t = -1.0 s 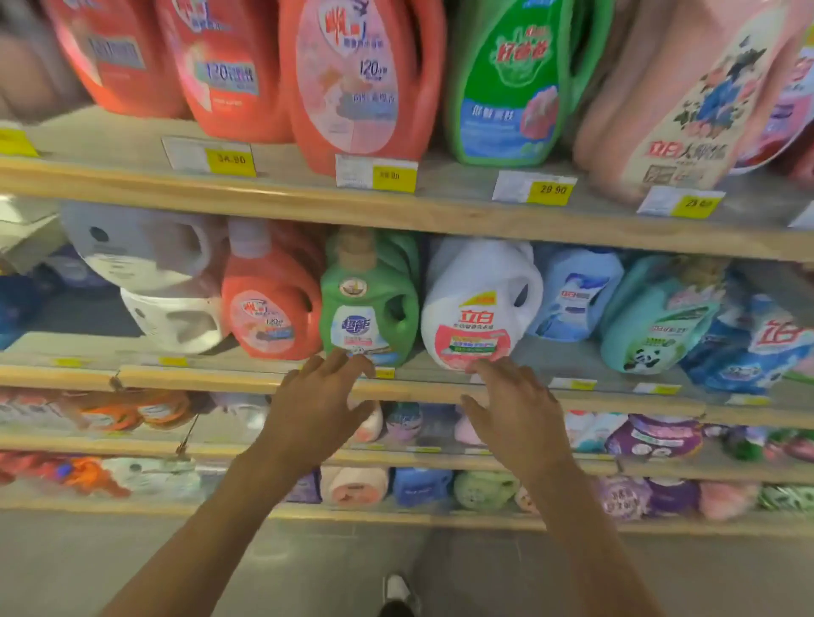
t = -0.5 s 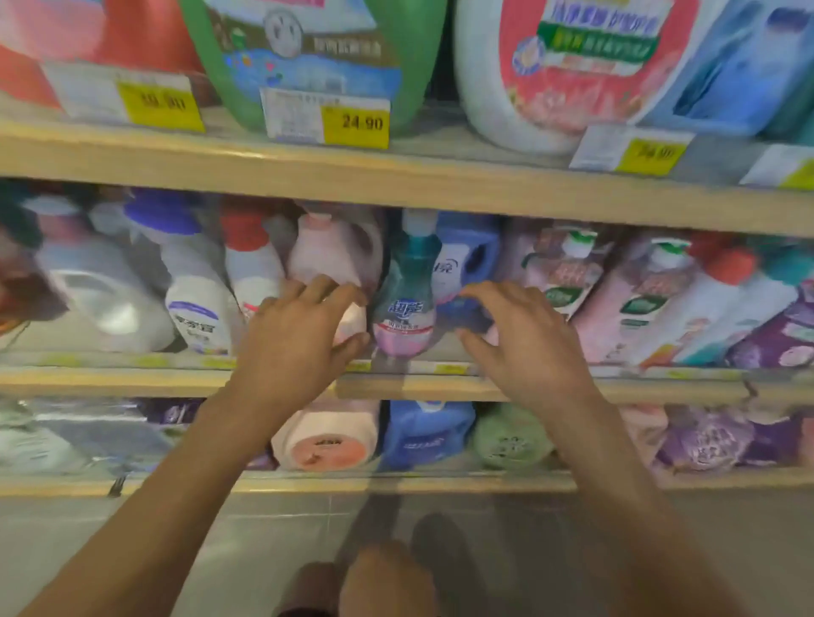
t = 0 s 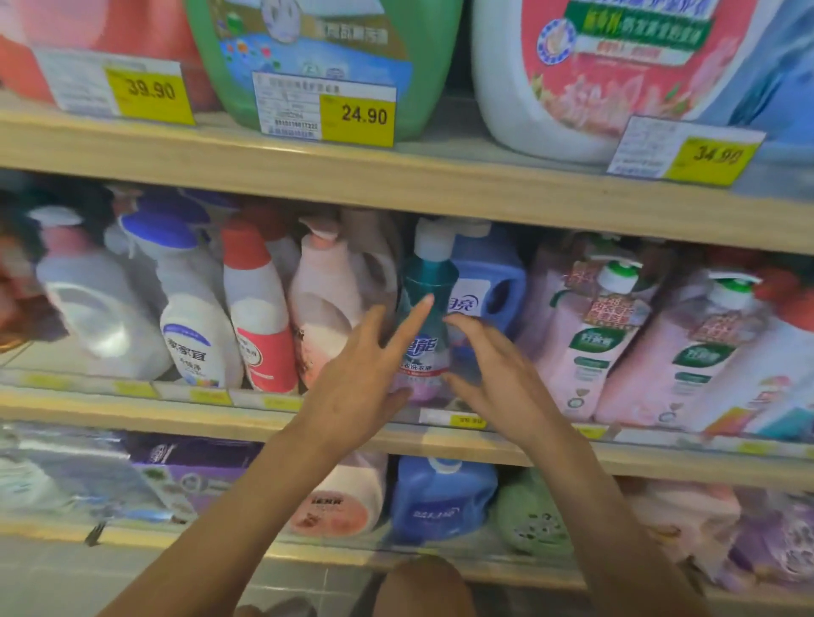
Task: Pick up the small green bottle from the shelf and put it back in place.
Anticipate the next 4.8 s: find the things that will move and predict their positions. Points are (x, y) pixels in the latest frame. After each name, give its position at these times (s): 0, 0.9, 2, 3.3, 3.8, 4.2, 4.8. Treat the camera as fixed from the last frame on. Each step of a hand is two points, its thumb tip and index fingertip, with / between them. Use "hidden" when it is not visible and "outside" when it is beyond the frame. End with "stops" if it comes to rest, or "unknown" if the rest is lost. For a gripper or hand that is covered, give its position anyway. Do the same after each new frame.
small green bottle with white cap: (426, 318) (460, 301) (171, 439) outside outside outside outside
left hand: (408, 396)/(425, 294) (451, 354)/(477, 263) (197, 546)/(116, 444) outside outside outside outside
right hand: (444, 381)/(442, 311) (457, 365)/(477, 282) (229, 546)/(219, 416) (10, 353)/outside (28, 370)/outside (7, 348)/outside (22, 366)/outside

